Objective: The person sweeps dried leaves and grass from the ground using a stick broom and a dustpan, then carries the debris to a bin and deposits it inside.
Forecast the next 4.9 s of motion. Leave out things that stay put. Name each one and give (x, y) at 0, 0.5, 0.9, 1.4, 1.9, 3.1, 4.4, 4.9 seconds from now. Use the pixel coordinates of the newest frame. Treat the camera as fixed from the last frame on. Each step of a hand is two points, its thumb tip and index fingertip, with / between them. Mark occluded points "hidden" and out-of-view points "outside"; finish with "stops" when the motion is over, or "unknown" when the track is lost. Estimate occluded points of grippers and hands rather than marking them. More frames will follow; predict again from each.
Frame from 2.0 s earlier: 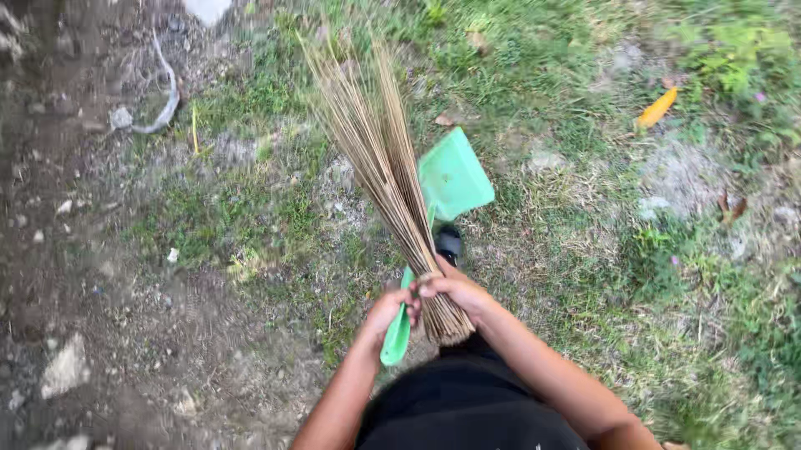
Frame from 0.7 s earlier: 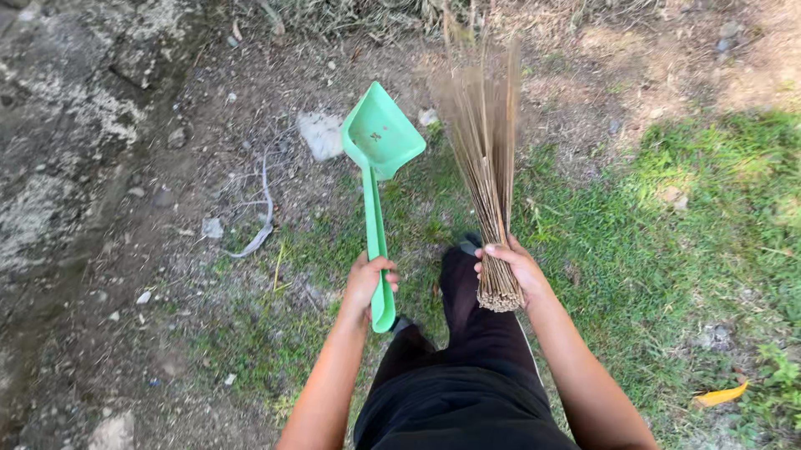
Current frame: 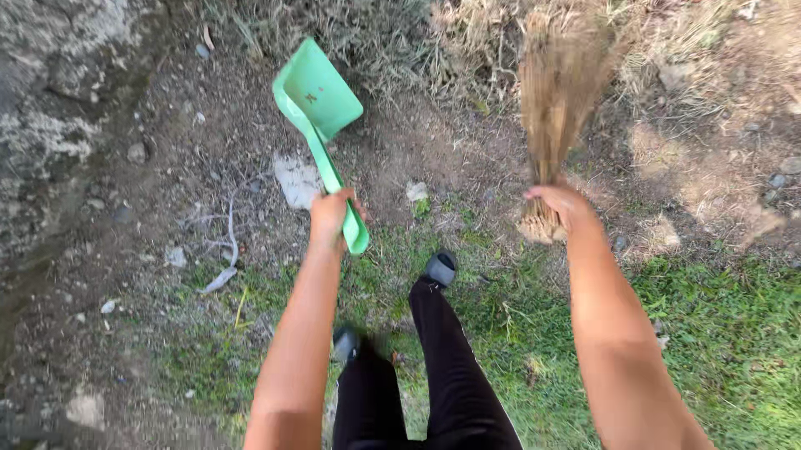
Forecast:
green long-handled dustpan: (315, 135) (336, 81) (331, 47) (319, 34) (217, 86) (131, 155) (124, 30) (58, 81)
brown stick broom: (553, 119) (534, 148) (451, 105) (451, 90) outside (28, 19) (249, 19) (105, 70)
left hand: (349, 191)/(349, 192) (337, 116)/(337, 115) (340, 82)/(341, 87) (335, 90)/(332, 86) (209, 166)/(216, 162) (141, 183)/(145, 187) (135, 82)/(139, 86) (93, 127)/(94, 129)
right hand: (523, 197)/(545, 169) (517, 237)/(527, 215) (436, 194)/(445, 183) (408, 220)/(439, 187) (329, 123)/(346, 107) (61, 28)/(61, 31) (259, 82)/(258, 86) (116, 131)/(117, 136)

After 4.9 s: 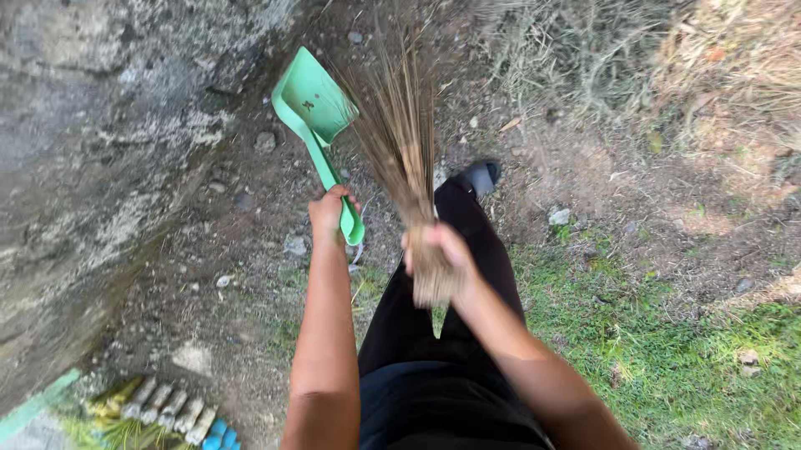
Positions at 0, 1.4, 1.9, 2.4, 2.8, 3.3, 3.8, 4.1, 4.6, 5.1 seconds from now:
green long-handled dustpan: (313, 138) (331, 165) (344, 162) (406, 72) (485, 45) outside outside outside (639, 3) (636, 13)
brown stick broom: (403, 156) (377, 62) (411, 39) (603, 58) (591, 96) outside (734, 82) (745, 78) (793, 46) (769, 43)
pile of dried grass and leaves: (601, 53) (601, 53) (601, 53) (601, 53) (601, 53) (601, 53) (601, 53) outside outside outside
left hand: (344, 187)/(344, 189) (354, 206)/(359, 209) (360, 203)/(365, 206) (410, 131)/(411, 135) (489, 77)/(488, 76) (591, 53)/(584, 59) (607, 49)/(601, 43) (599, 53)/(588, 48) (593, 82)/(590, 66) (636, 89)/(626, 89)
right hand: (424, 231)/(408, 224) (413, 79)/(405, 89) (431, 65)/(428, 73) (600, 142)/(584, 129) (593, 192)/(584, 162) outside (698, 181)/(683, 171) (675, 197)/(679, 174) (698, 163)/(782, 125) (661, 165)/(742, 141)

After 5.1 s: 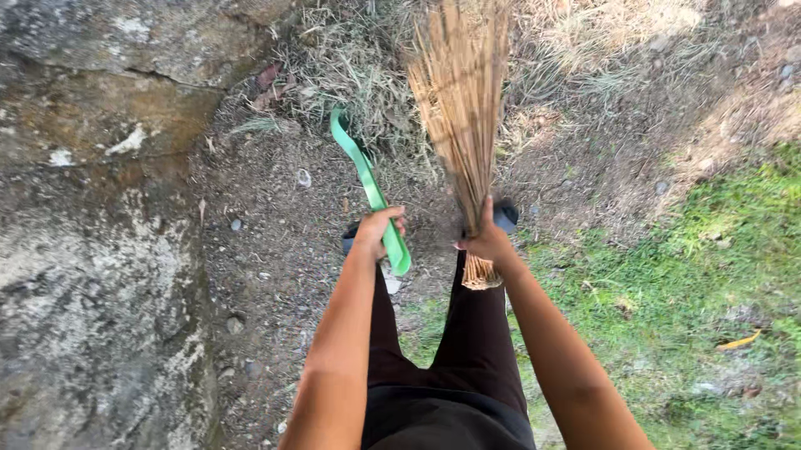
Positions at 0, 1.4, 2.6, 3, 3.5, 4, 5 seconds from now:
green long-handled dustpan: (363, 169) (469, 184) (539, 211) (626, 298) (673, 430) outside outside
brown stick broom: (463, 125) (537, 171) (614, 174) (719, 269) (727, 378) (721, 447) outside
pile of dried grass and leaves: (382, 87) (437, 118) (486, 108) (558, 124) (476, 247) (483, 391) outside
left hand: (402, 211)/(397, 213) (508, 229)/(507, 230) (586, 291)/(572, 282) (647, 379)/(633, 356) outside/(687, 442) outside outside
right hand: (456, 246)/(498, 194) (607, 276)/(603, 218) (645, 293)/(662, 230) (707, 375)/(758, 312) (750, 432)/(783, 384) (774, 449)/(782, 419) outside

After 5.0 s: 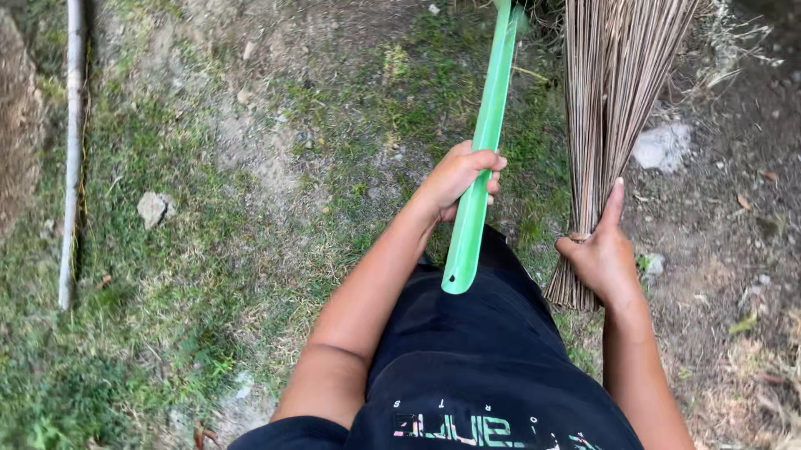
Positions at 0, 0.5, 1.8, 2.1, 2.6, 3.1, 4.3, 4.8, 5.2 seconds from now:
green long-handled dustpan: (499, 69) (277, 12) outside outside outside outside outside outside outside
brown stick broom: (609, 100) outside outside outside outside outside outside outside outside
pile of dried grass and leaves: (551, 19) outside outside outside outside outside outside outside outside
left hand: (503, 160)/(495, 161) (331, 94)/(333, 97) outside outside outside outside outside outside outside
right hand: (563, 243)/(632, 184) (433, 136)/(453, 57) outside outside outside outside outside outside outside

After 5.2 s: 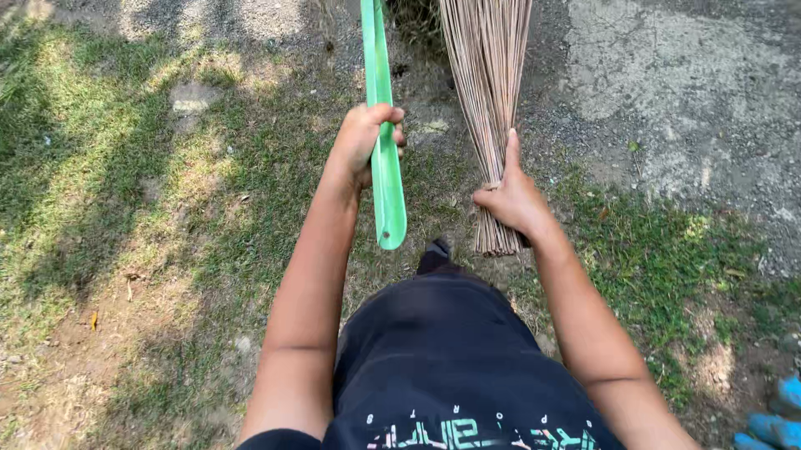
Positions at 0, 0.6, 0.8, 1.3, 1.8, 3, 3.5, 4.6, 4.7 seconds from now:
green long-handled dustpan: (376, 44) outside outside outside outside outside outside outside outside
brown stick broom: (489, 69) outside outside outside outside outside outside outside outside
pile of dried grass and leaves: (422, 25) outside outside outside outside outside outside outside outside
left hand: (393, 112)/(396, 116) outside outside outside outside outside outside outside outside
right hand: (479, 195)/(524, 129) outside outside outside outside outside outside outside outside

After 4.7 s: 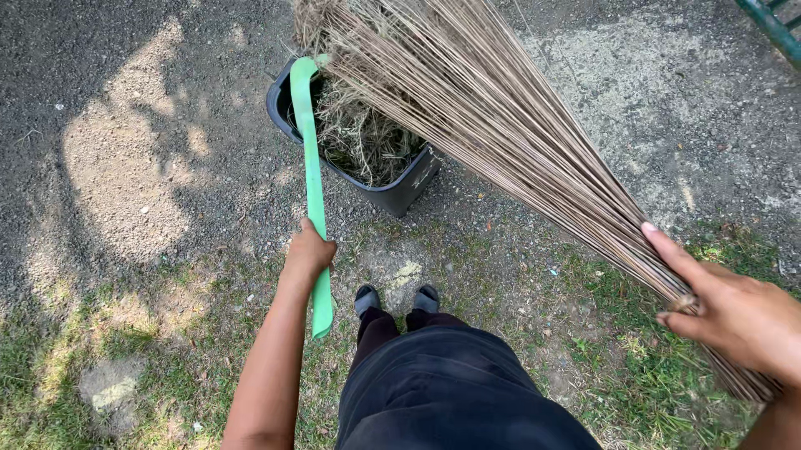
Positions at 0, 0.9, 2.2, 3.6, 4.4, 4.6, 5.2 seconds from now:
green long-handled dustpan: (310, 144) (250, 113) (271, 122) (338, 21) (337, 27) (344, 42) (336, 31)
brown stick broom: (513, 131) (507, 164) (669, 116) (397, 19) (411, 53) (414, 52) (446, 24)
pile of dried grass and leaves: (369, 87) (345, 101) (365, 113) (375, 106) (373, 116) (377, 129) (353, 94)
left hand: (324, 244)/(299, 220) (270, 229)/(228, 176) (302, 211)/(284, 177) (369, 119)/(357, 111) (364, 83)/(342, 70) (372, 121)/(354, 113) (382, 130)/(356, 131)
right hand: (669, 320)/(659, 236) (642, 309)/(628, 241) (661, 235)/(691, 195) (385, 125)/(411, 113) (386, 161)/(396, 160) (383, 155)/(396, 153) (390, 135)/(393, 126)

